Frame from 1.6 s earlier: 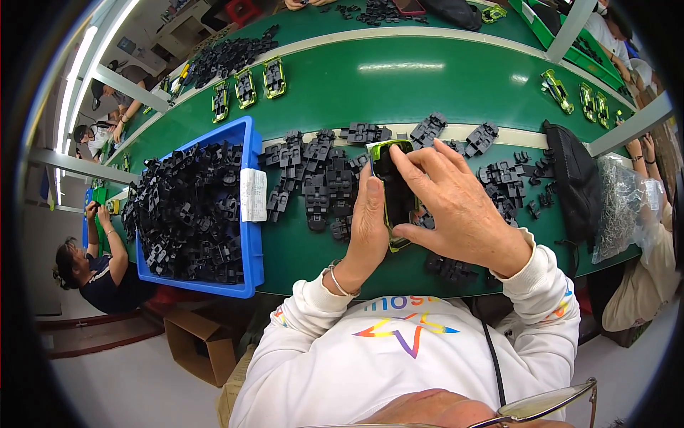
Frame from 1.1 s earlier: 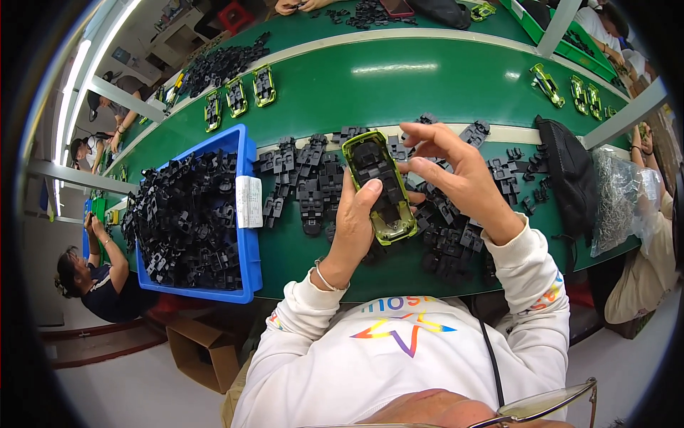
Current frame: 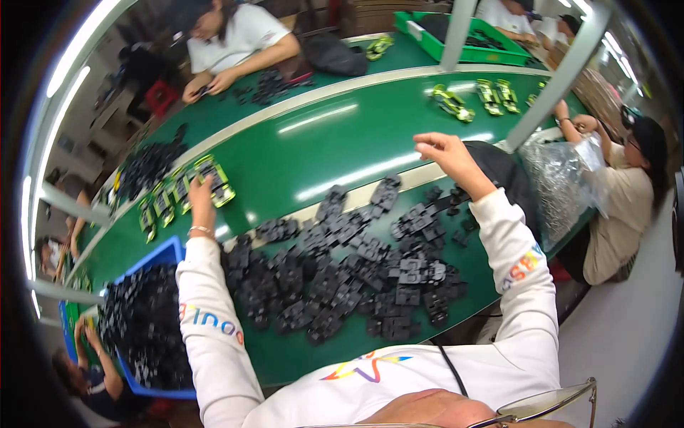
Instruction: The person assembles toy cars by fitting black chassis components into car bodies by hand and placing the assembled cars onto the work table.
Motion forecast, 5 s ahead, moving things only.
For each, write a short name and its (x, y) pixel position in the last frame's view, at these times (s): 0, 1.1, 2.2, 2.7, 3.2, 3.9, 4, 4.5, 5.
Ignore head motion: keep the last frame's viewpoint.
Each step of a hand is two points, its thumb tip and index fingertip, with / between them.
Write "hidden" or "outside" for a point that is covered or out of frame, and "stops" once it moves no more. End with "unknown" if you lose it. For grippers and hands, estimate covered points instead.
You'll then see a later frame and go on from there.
lime green toy car body: (215, 181) (199, 185) stops
lime green toy car body: (452, 104) (344, 208) (291, 281) (287, 278) (290, 292) (295, 295) (295, 295) (287, 296) (285, 294)
black plastic chassis: (386, 193) hidden (392, 187) (297, 274) (284, 295) (289, 290) (289, 290) (283, 288) (281, 289)
left hand: (210, 174)/(202, 172) (335, 227)/(331, 204) (277, 276)/(294, 259) (254, 271)/(281, 240) (267, 282)/(292, 257) (269, 284)/(299, 258) (270, 285)/(299, 259) (274, 291)/(287, 258) (297, 299)/(286, 261)
right hand: (421, 148)/(418, 140) (370, 227)/(364, 184) (394, 200)/(404, 176) (328, 294)/(314, 252) (310, 310)/(291, 266) (318, 310)/(301, 272) (319, 310)/(301, 272) (315, 309)/(292, 275) (317, 310)/(290, 279)

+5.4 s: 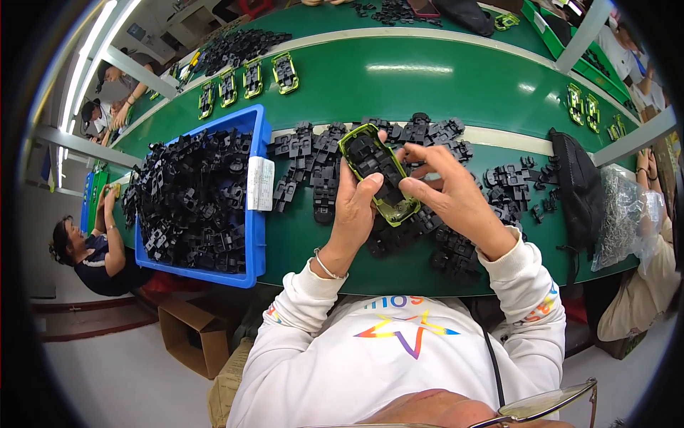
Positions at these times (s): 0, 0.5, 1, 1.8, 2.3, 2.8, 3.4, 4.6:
lime green toy car body: (284, 73) (284, 73) (284, 73) (274, 74) (258, 80) stops
lime green toy car body: (378, 174) (408, 140) (329, 76) (301, 75) (284, 79) stops
lime green toy car body: (575, 104) (575, 104) (579, 103) (572, 105) (533, 69) (350, 173) (329, 180) (401, 201)
black plastic chassis: (376, 167) (409, 131) (328, 73) (301, 73) (284, 77) stops
black plastic chassis: hidden hidden hidden hidden hidden (450, 136) (416, 130) (410, 198)
left hand: (379, 177)/(372, 138) (404, 142)/(392, 107) (325, 72)/(316, 66) (297, 81)/(289, 73) (424, 112)/(419, 99) (323, 161)/(347, 146) (326, 168)/(339, 147) (372, 177)/(406, 167)
right hand: (406, 185)/(406, 150) (413, 163)/(407, 132) (573, 115)/(578, 111) (572, 114)/(574, 124) (556, 103)/(552, 96) (433, 154)/(441, 131) (411, 147)/(430, 123) (423, 226)/(426, 191)

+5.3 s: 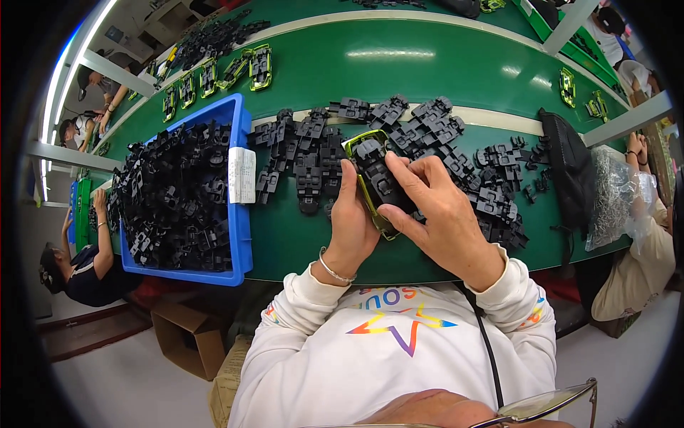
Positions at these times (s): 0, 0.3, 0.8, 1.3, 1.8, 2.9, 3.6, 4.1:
lime green toy car body: (378, 183) (385, 184) (384, 188) (384, 166) (369, 108) (260, 69) stops
black plastic chassis: (378, 174) (384, 175) (381, 177) (381, 157) (367, 99) (260, 67) stops
left hand: (339, 161)/(388, 152) (346, 162)/(393, 154) (384, 183)/(388, 156) (381, 159)/(378, 123) (365, 99)/(365, 92) (320, 74)/(315, 64) (410, 148)/(413, 129) (407, 155)/(412, 138)
right hand: (388, 211)/(392, 157) (392, 210)/(399, 157) (403, 222)/(400, 168) (396, 174)/(385, 167) (396, 126)/(390, 108) (412, 133)/(406, 110) (460, 150)/(451, 130) (528, 85)/(535, 77)

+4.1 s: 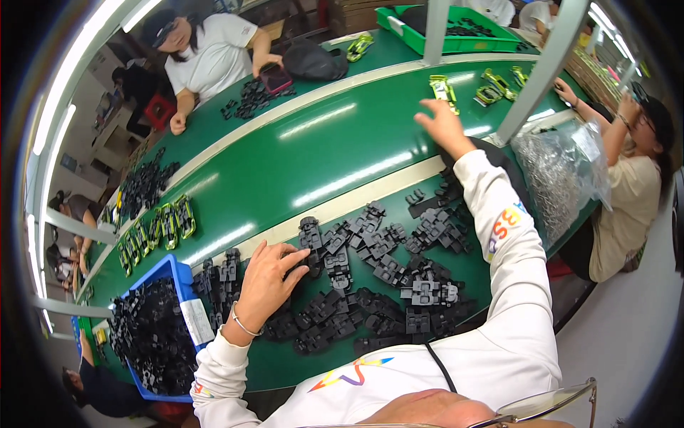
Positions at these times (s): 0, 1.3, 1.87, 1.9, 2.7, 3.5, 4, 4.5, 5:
lime green toy car body: (442, 93) (253, 302) (284, 334) (285, 334) (290, 312) (283, 314) (274, 304) (287, 271) (287, 273)
black plastic chassis: hidden (339, 263) (339, 263) (339, 263) (339, 263) (339, 263) (332, 268) (297, 284) (272, 299)
left hand: (303, 271)/(304, 254) (215, 322)/(236, 290) (248, 340)/(289, 314) (249, 340)/(290, 314) (249, 322)/(285, 300) (235, 327)/(267, 305) (228, 318)/(260, 295) (236, 299)/(256, 274) (231, 305)/(246, 278)
right hand: (413, 119)/(419, 104) (355, 336)/(324, 283) (410, 341)/(396, 315) (412, 335)/(398, 310) (382, 274)/(363, 247) (347, 294)/(330, 271) (353, 273)/(327, 261) (312, 285)/(298, 283) (294, 325)/(266, 302)

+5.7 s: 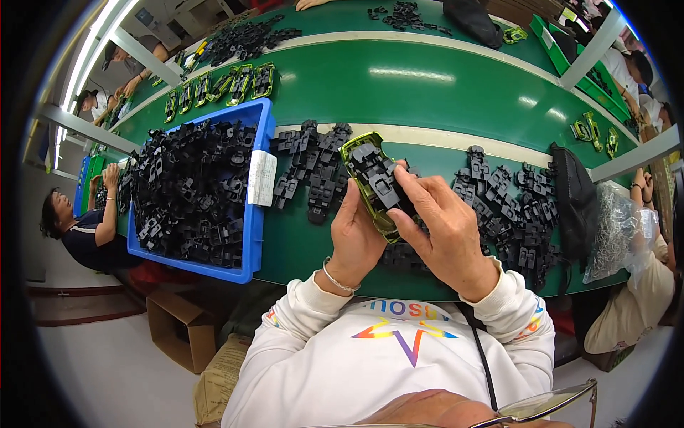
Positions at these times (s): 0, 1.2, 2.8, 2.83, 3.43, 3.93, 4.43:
lime green toy car body: (379, 186) (380, 181) (394, 169) (394, 169) (375, 99) (277, 76) (282, 87)
lime green toy car body: (579, 131) (579, 131) (579, 131) (579, 131) (579, 131) (579, 131) (567, 122)
black plastic chassis: (378, 178) (380, 174) (393, 165) (393, 165) (376, 91) (278, 72) (283, 84)
left hand: (347, 179)/(385, 159) (352, 179)/(382, 156) (396, 186)/(385, 149) (397, 186)/(386, 149) (377, 111)/(366, 88) (271, 80)/(272, 74) (269, 91)/(265, 90)
right hand: (395, 213)/(402, 170) (394, 214)/(400, 167) (403, 177)/(396, 169) (403, 176)/(396, 167) (400, 122)/(391, 119) (520, 134)/(509, 130) (556, 131)/(564, 126)

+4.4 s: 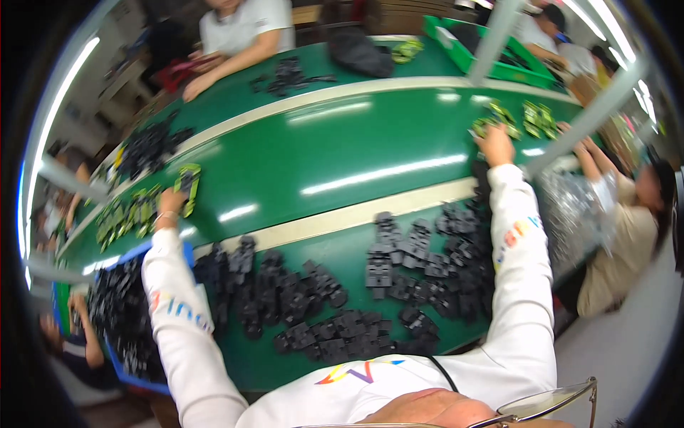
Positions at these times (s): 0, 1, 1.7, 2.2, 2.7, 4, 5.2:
lime green toy car body: (188, 188) (183, 181) (160, 202) stops
lime green toy car body: (483, 128) (437, 162) (406, 270) (274, 334) (254, 335) (275, 354) (274, 347)
black plastic chassis: (188, 184) (183, 178) (160, 200) stops
black plastic chassis: (386, 228) (386, 228) (386, 228) (386, 228) (384, 230) (281, 323) (279, 311)
left hand: (178, 195)/(175, 195) (191, 184)/(173, 184) (340, 239)/(298, 156) (255, 299)/(267, 264) (234, 305)/(259, 274) (256, 312)/(289, 285) (278, 310)/(286, 282)
right hand: (475, 138)/(482, 128) (450, 179)/(454, 170) (404, 251)/(398, 227) (419, 244)/(416, 223) (384, 242)/(398, 215) (310, 344)/(297, 311) (315, 331)/(295, 306)

